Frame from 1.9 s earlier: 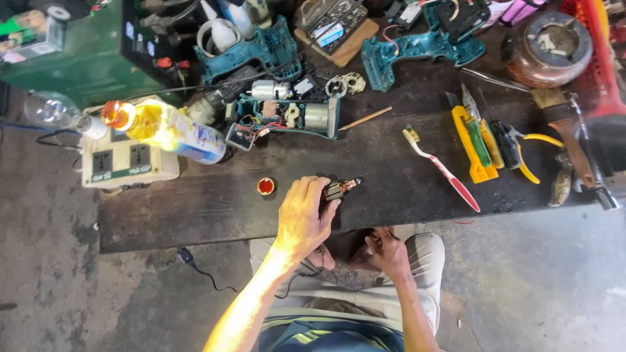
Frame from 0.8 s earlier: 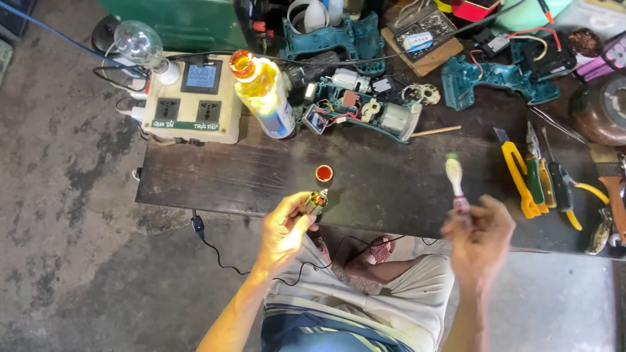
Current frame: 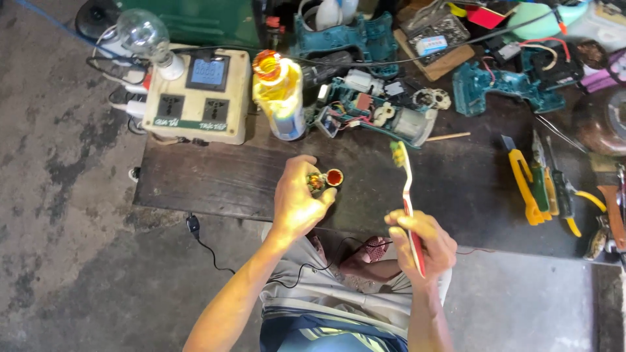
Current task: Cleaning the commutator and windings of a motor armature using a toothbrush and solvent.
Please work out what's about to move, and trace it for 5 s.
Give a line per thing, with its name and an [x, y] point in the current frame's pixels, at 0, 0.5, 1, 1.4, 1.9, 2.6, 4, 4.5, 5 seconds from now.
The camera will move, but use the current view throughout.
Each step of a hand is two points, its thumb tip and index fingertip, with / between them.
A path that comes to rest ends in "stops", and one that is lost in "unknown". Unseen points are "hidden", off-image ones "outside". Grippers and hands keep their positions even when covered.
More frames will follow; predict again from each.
motor armature with copper windings: [315, 184] [334, 202] [324, 202] [321, 207] [320, 207] [329, 193] [342, 194] stops
red and white toothbrush: [409, 209] [434, 234] [403, 226] [394, 217] [392, 220] [411, 221] [415, 224] [408, 222] [407, 222]
small red bottle cap: [335, 177] [342, 188] [351, 192] stops
left hand: [334, 193]/[318, 178] [339, 206]/[332, 195] [326, 216]/[327, 202] [324, 232]/[328, 203] [320, 222]/[323, 210] [325, 208]/[328, 199] [325, 209]/[333, 205] stops
right hand: [387, 228]/[397, 223] [440, 252]/[440, 236] [403, 231]/[408, 229] [395, 222]/[398, 217] [393, 223]/[397, 218] [420, 224]/[424, 217] [426, 228]/[428, 225] [417, 225]/[417, 222] [417, 226]/[420, 223]

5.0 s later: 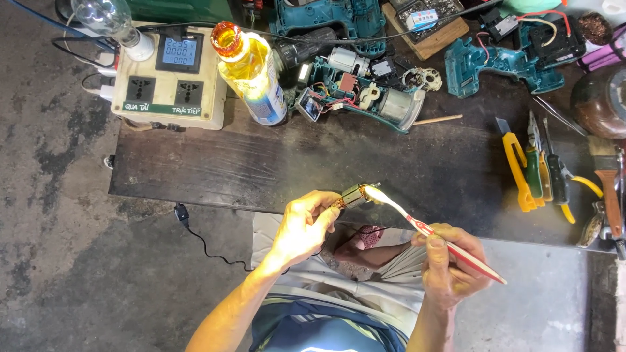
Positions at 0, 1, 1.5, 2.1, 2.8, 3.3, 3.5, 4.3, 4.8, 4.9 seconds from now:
red and white toothbrush: [432, 234] [439, 235] [444, 235] [412, 229] [442, 238] [441, 238] [439, 237] [431, 235] [427, 232] [427, 232]
right hand: [434, 235]/[437, 232] [445, 237]/[447, 232] [450, 237]/[452, 236] [411, 228]/[412, 226] [445, 239]/[449, 237] [445, 239]/[449, 238] [443, 238]/[449, 235] [436, 236]/[438, 233] [431, 233]/[432, 231] [430, 232]/[430, 231]

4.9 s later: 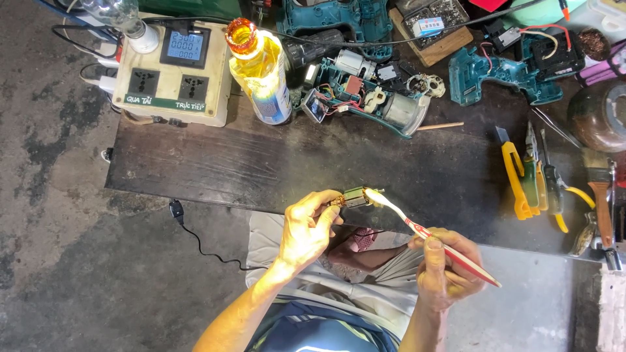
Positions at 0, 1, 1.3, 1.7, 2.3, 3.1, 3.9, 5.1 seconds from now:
red and white toothbrush: [428, 237] [433, 237] [430, 237] [429, 238] [425, 240] [421, 242] [413, 233] [443, 241]
right hand: [432, 237]/[432, 236] [439, 239]/[436, 238] [435, 238]/[434, 237] [431, 240]/[435, 237] [428, 243]/[428, 241] [424, 248]/[428, 246] [414, 232]/[417, 231] [448, 242]/[449, 242]

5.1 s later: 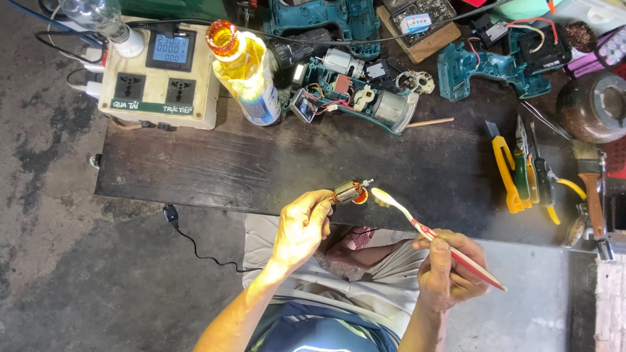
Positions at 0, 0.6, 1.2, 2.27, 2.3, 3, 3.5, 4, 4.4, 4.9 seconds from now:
red and white toothbrush: [434, 238] [430, 240] [422, 236] [419, 233] [419, 233] [422, 231] [423, 232] [417, 234] [419, 236] [405, 231]
right hand: [440, 239]/[441, 238] [435, 243]/[433, 242] [426, 237]/[419, 241] [424, 235]/[421, 234] [424, 235]/[421, 234] [426, 233]/[426, 231] [429, 232]/[427, 232] [421, 235]/[425, 230] [423, 239]/[429, 234] [405, 229]/[407, 228]

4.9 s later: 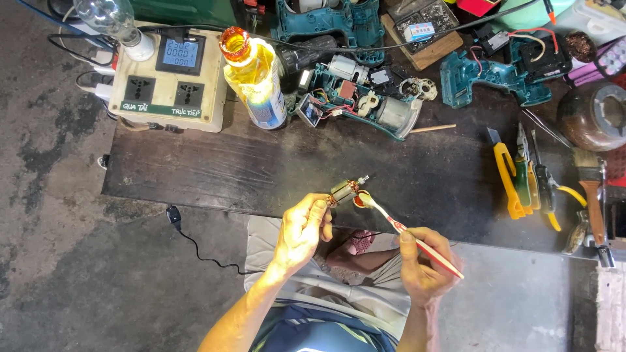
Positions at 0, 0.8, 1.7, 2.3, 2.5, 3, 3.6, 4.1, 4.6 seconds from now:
red and white toothbrush: [408, 235] [436, 245] [428, 242] [427, 240] stops
right hand: [407, 233]/[409, 232] [439, 246]/[442, 245] [434, 246]/[439, 242] [431, 241]/[428, 242] [429, 242]/[426, 240] [427, 238]/[424, 237] [431, 245]/[432, 241] [427, 242]/[429, 238] [426, 240]/[421, 239]

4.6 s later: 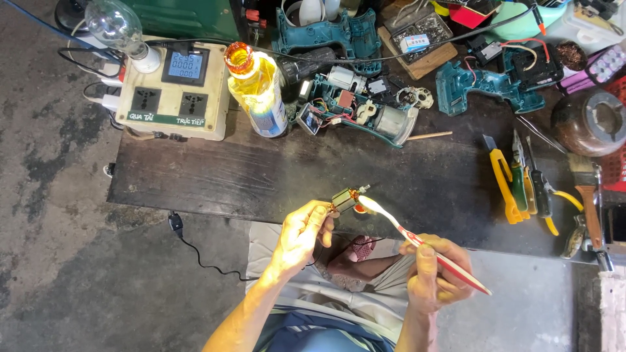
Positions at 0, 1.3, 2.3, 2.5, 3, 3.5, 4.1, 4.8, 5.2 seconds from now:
motor armature with copper windings: [343, 200] [343, 202] [360, 232] [359, 230] [355, 232] [356, 228] [342, 209] [342, 204] [345, 200]
red and white toothbrush: [421, 243] [426, 243] [411, 215] [407, 212] [399, 217] [400, 212] [419, 236] [404, 239] [419, 246]
left hand: [323, 210]/[337, 216] [326, 212]/[336, 213] [341, 235]/[361, 237] [339, 237]/[350, 234] [336, 236]/[353, 227] [342, 240]/[347, 232] [331, 225]/[335, 217] [331, 221]/[335, 212] [332, 216]/[337, 210]
right hand: [424, 244]/[419, 243] [431, 247]/[433, 241] [385, 227]/[401, 225] [388, 226]/[399, 220] [389, 230]/[392, 225] [383, 220]/[389, 219] [420, 238]/[414, 225] [404, 241]/[397, 234] [423, 250]/[417, 241]

